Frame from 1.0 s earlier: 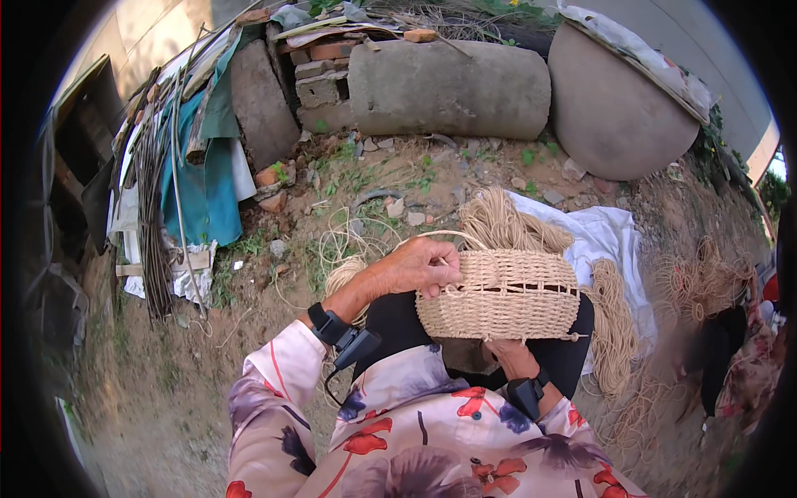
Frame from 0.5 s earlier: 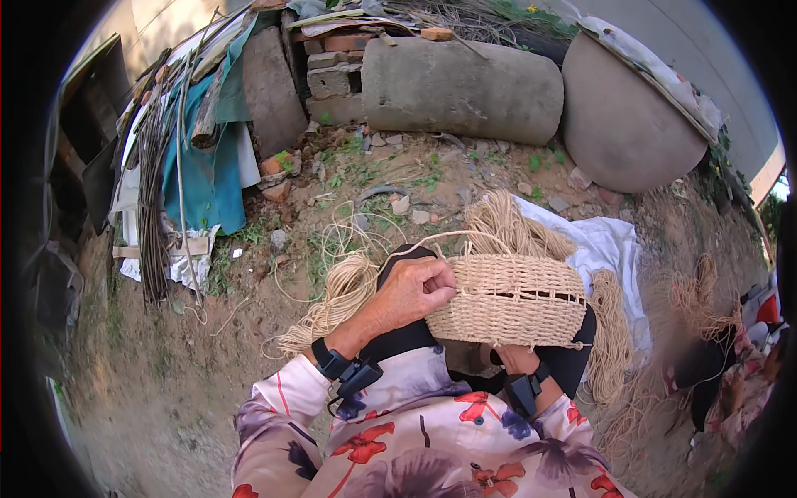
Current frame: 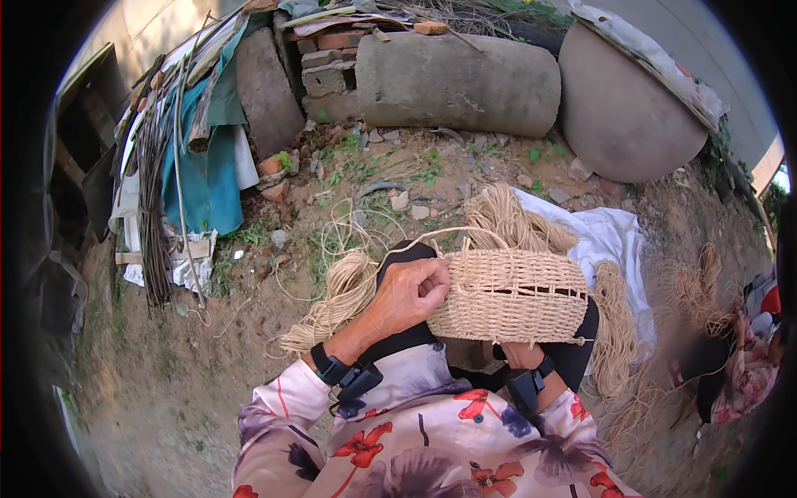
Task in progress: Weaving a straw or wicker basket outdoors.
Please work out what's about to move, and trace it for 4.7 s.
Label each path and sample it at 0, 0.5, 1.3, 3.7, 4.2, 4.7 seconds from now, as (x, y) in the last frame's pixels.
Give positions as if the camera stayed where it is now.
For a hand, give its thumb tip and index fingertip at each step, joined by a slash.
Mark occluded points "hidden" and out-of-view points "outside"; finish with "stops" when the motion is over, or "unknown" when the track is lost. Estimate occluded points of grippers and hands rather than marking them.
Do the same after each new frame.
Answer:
straw weaving cord: (442, 232) (446, 231) (416, 290) (475, 286) (375, 284) (393, 275)
left hand: (442, 287)/(440, 285) (441, 292)/(442, 286) (395, 293)/(390, 292) (433, 291)/(434, 282) (312, 293)/(312, 284) (351, 275)/(354, 281)
right hand: (483, 312)/(489, 287) (467, 310)/(478, 285) (467, 324)/(477, 295) unknown

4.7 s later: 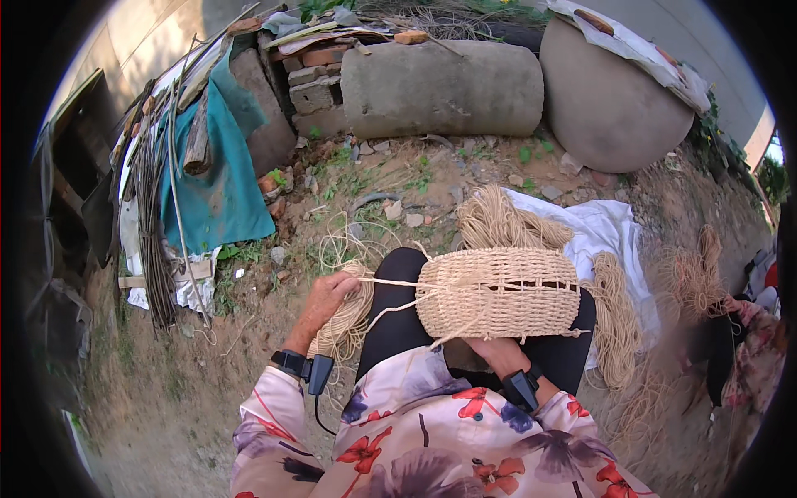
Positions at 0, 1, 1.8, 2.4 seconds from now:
straw weaving cord: (389, 283) (389, 310) (431, 264) (383, 311)
left hand: (347, 285)/(351, 291) (359, 301)/(352, 285) (435, 277)/(435, 287) (490, 302)/(478, 303)
right hand: (456, 326)/(462, 305) (473, 309)/(456, 296) (485, 264)/(456, 257) (490, 289)/(459, 278)

